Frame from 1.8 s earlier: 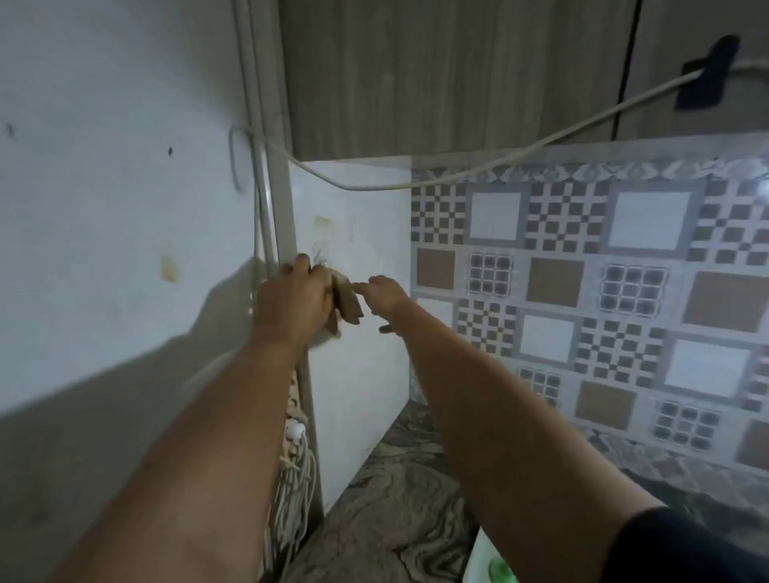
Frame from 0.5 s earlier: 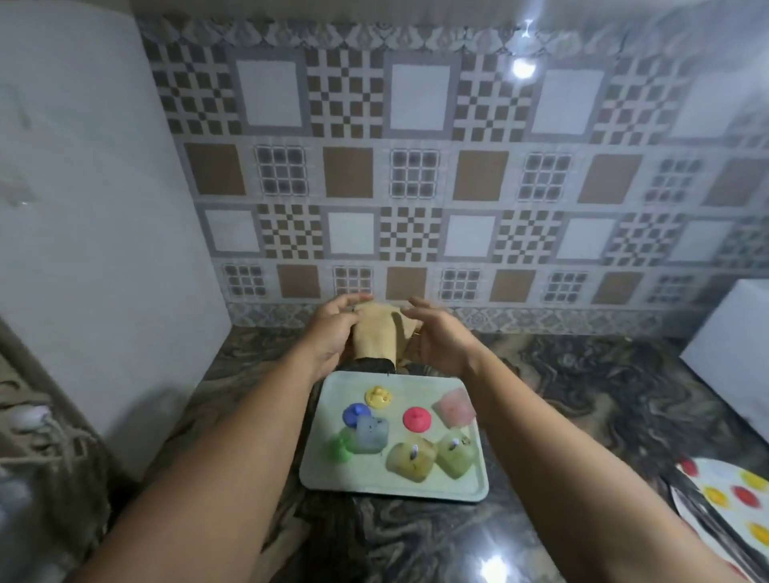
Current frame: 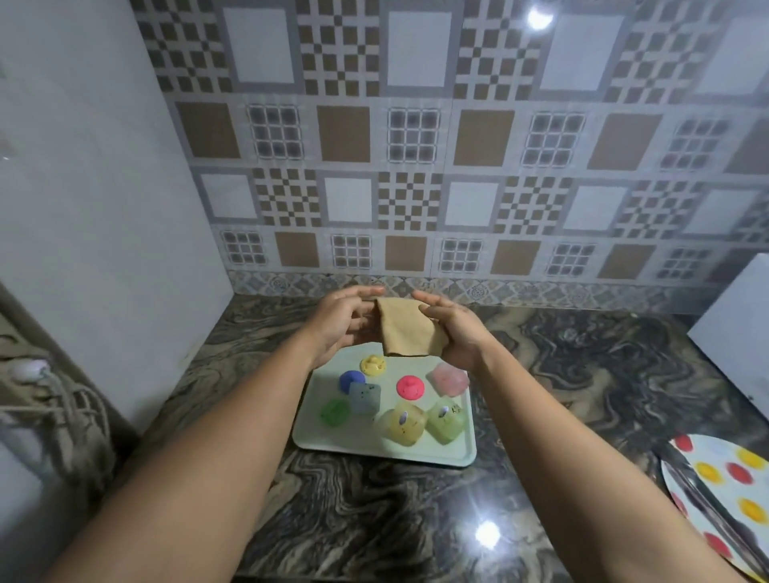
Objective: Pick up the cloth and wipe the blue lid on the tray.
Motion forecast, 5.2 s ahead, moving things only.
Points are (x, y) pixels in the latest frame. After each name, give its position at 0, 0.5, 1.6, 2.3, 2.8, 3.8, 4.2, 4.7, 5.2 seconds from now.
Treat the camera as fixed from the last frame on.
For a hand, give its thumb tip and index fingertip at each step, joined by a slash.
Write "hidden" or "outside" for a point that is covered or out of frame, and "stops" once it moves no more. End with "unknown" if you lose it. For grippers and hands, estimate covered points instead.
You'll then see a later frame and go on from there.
tan cloth: (408, 328) (401, 319) (386, 325) (402, 353) (384, 336) (336, 317) (340, 312) (319, 298) (333, 269)
translucent pale blue cup: (365, 398) (365, 398) (365, 398) (358, 396) (350, 360) (326, 324) (334, 330) hidden hidden
left hand: (364, 311)/(386, 296) (373, 292)/(380, 284) (356, 315)/(353, 311) (350, 389)/(343, 397) (345, 354)/(348, 356) (324, 319)/(329, 316) (330, 317)/(337, 315) (309, 292)/(319, 288) (319, 273)/(326, 263)
right hand: (419, 315)/(410, 299) (407, 311)/(394, 308) (388, 306)/(381, 315) (406, 343)/(410, 347) (385, 322)/(386, 327) (335, 322)/(335, 305) (336, 312)/(336, 312) (311, 315)/(316, 279) (326, 270)/(330, 258)

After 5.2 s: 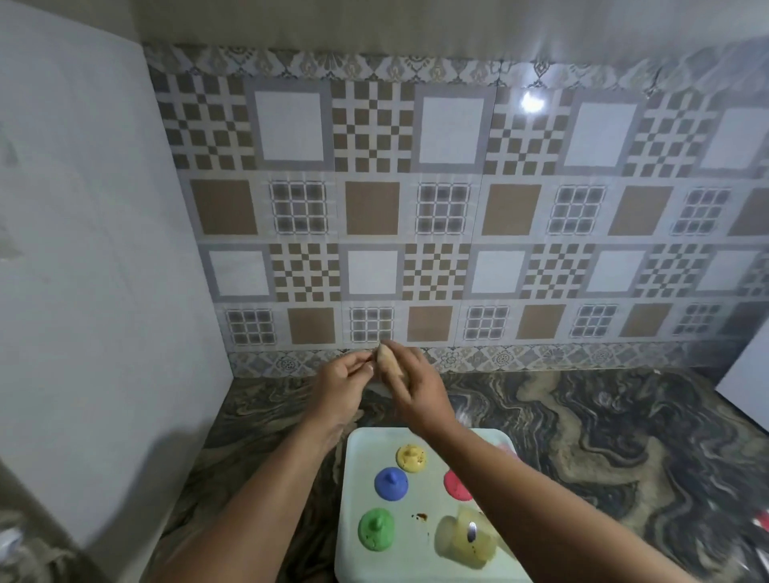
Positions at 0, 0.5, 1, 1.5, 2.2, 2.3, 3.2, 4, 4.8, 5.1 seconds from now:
tan cloth: (387, 359) (373, 353) (393, 352) (405, 354) (406, 355) (400, 346) (384, 357) (388, 347) (411, 351) (399, 349)
translucent pale blue cup: hidden hidden (382, 370) (408, 384) (399, 385) (391, 379) hidden (375, 369) (397, 381) (382, 371)
left hand: (371, 365)/(382, 354) (365, 366)/(382, 362) (379, 363)/(397, 352) (392, 378)/(405, 376) (376, 390)/(382, 376) (376, 381)/(385, 367) (371, 362)/(374, 371) (365, 368)/(366, 372) (382, 374)/(384, 383) (371, 371)/(374, 373)
right hand: (383, 362)/(379, 345) (369, 358)/(370, 335) (394, 352)/(387, 343) (409, 352)/(403, 366) (411, 339)/(399, 364) (405, 339)/(394, 361) (376, 365)/(382, 340) (396, 352)/(378, 343) (415, 348)/(397, 362) (410, 352)/(392, 353)

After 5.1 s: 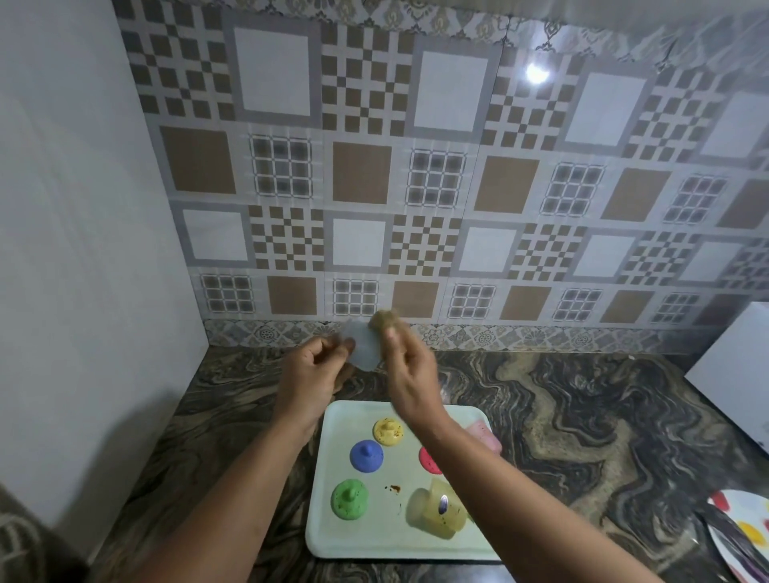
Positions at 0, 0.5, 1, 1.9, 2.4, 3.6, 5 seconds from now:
tan cloth: (381, 322) (374, 385) (376, 338) (364, 365) (382, 375) (399, 399) (383, 399)
translucent pale blue cup: (362, 344) (352, 362) (345, 369) (305, 395) (309, 404) (297, 407) (297, 407)
blue lid: (367, 456) (367, 456) (367, 456) (367, 456) (367, 456) (371, 412) (359, 391)
left hand: (350, 343)/(353, 346) (353, 383)/(342, 389) (340, 373)/(338, 376) (302, 409)/(298, 396) (310, 423)/(305, 402) (379, 431)/(367, 410) (352, 393)/(366, 390)
right hand: (392, 326)/(373, 326) (389, 360)/(363, 367) (375, 344)/(364, 341) (359, 377)/(352, 373) (387, 372)/(379, 370) (396, 393)/(391, 411) (388, 405)/(375, 379)

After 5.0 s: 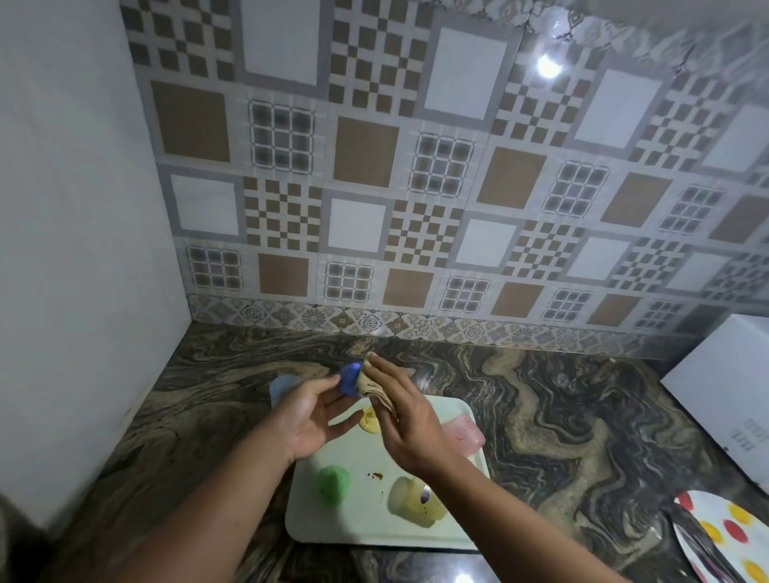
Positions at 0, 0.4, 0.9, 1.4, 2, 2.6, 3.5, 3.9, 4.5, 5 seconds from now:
tan cloth: (375, 387) (372, 378) (387, 378) (373, 384) (376, 380) (389, 366) (394, 368) (401, 360) (383, 355) (388, 368)
blue lid: (350, 377) (348, 360) (360, 375) (351, 363) (355, 368) (361, 376) (366, 371) (372, 370) (361, 369) (364, 380)
left hand: (343, 379)/(357, 377) (357, 380)/(362, 360) (357, 385)/(366, 368) (354, 374)/(363, 355) (357, 377)/(358, 371) (355, 379)/(363, 368) (364, 377)/(369, 366) (366, 373)/(374, 362) (352, 364)/(359, 361) (356, 381)/(360, 371)
right hand: (380, 394)/(368, 366) (375, 384)/(368, 355) (389, 384)/(374, 362) (378, 394)/(369, 358) (384, 390)/(367, 365) (388, 371)/(375, 363) (395, 380)/(379, 361) (396, 362)/(377, 353) (384, 359)/(369, 345) (389, 366)/(374, 360)

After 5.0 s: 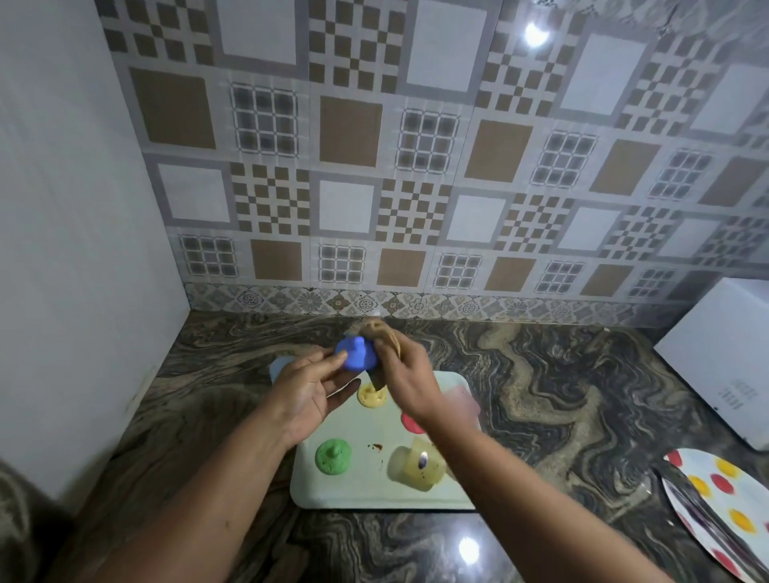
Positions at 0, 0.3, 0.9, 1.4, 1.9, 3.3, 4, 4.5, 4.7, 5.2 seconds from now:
tan cloth: (380, 341) (370, 371) (403, 385) (419, 420) (424, 413) (376, 400) (360, 366) (367, 360) (394, 364) (377, 344)
blue lid: (356, 353) (347, 346) (376, 403) (392, 398) (389, 405) (351, 364) (335, 347) (342, 343) stops
left hand: (348, 355)/(352, 345) (346, 359)/(353, 351) (365, 410)/(378, 393) (403, 416)/(408, 393) (388, 423)/(398, 400) (347, 378)/(353, 368) (327, 355)/(333, 348) (331, 351)/(344, 344) (326, 354)/(334, 349) (332, 356)/(338, 350)
right hand: (380, 340)/(366, 335) (370, 379)/(357, 349) (406, 386)/(387, 387) (421, 430)/(414, 389) (430, 419)/(409, 394) (373, 383)/(391, 405) (365, 385)/(355, 357) (374, 372)/(356, 358) (396, 353)/(383, 359) (378, 347)/(369, 325)

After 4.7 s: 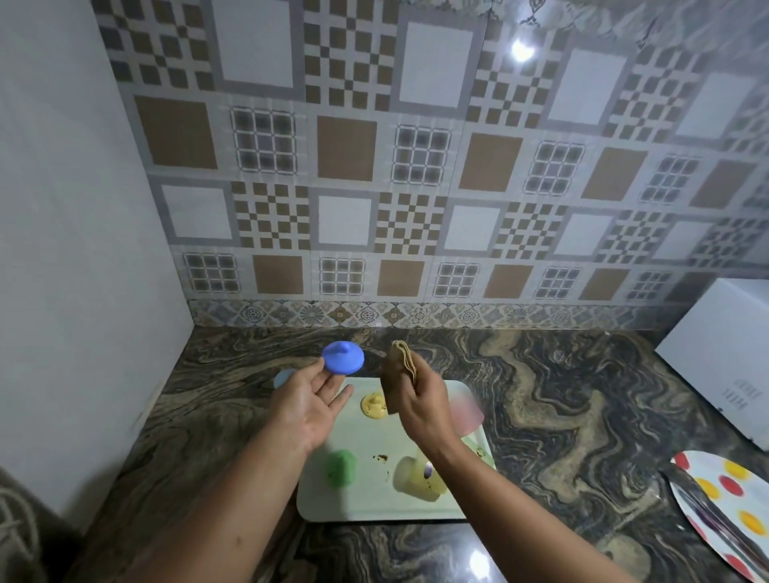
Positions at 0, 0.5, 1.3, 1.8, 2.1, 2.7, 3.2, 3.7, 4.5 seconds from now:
tan cloth: (396, 373) (378, 353) (366, 361) (372, 360) (360, 366) (381, 356) (365, 362) (351, 376) (348, 370)
blue lid: (342, 357) (344, 356) (337, 354) (346, 371) (338, 373) (353, 350) (340, 348) (321, 361) (320, 358)
left hand: (329, 365)/(336, 360) (335, 367)/(340, 361) (342, 369)/(334, 337) (333, 366)/(343, 356) (325, 361)/(325, 348) (342, 360)/(349, 347) (324, 353)/(328, 338) (329, 363)/(318, 346) (328, 367)/(320, 341)
right hand: (397, 362)/(385, 369) (379, 356)/(370, 335) (366, 365)/(358, 338) (372, 362)/(354, 354) (370, 364)/(350, 354) (385, 340)/(373, 351) (371, 340)/(360, 347) (350, 367)/(338, 373) (347, 351)/(342, 352)

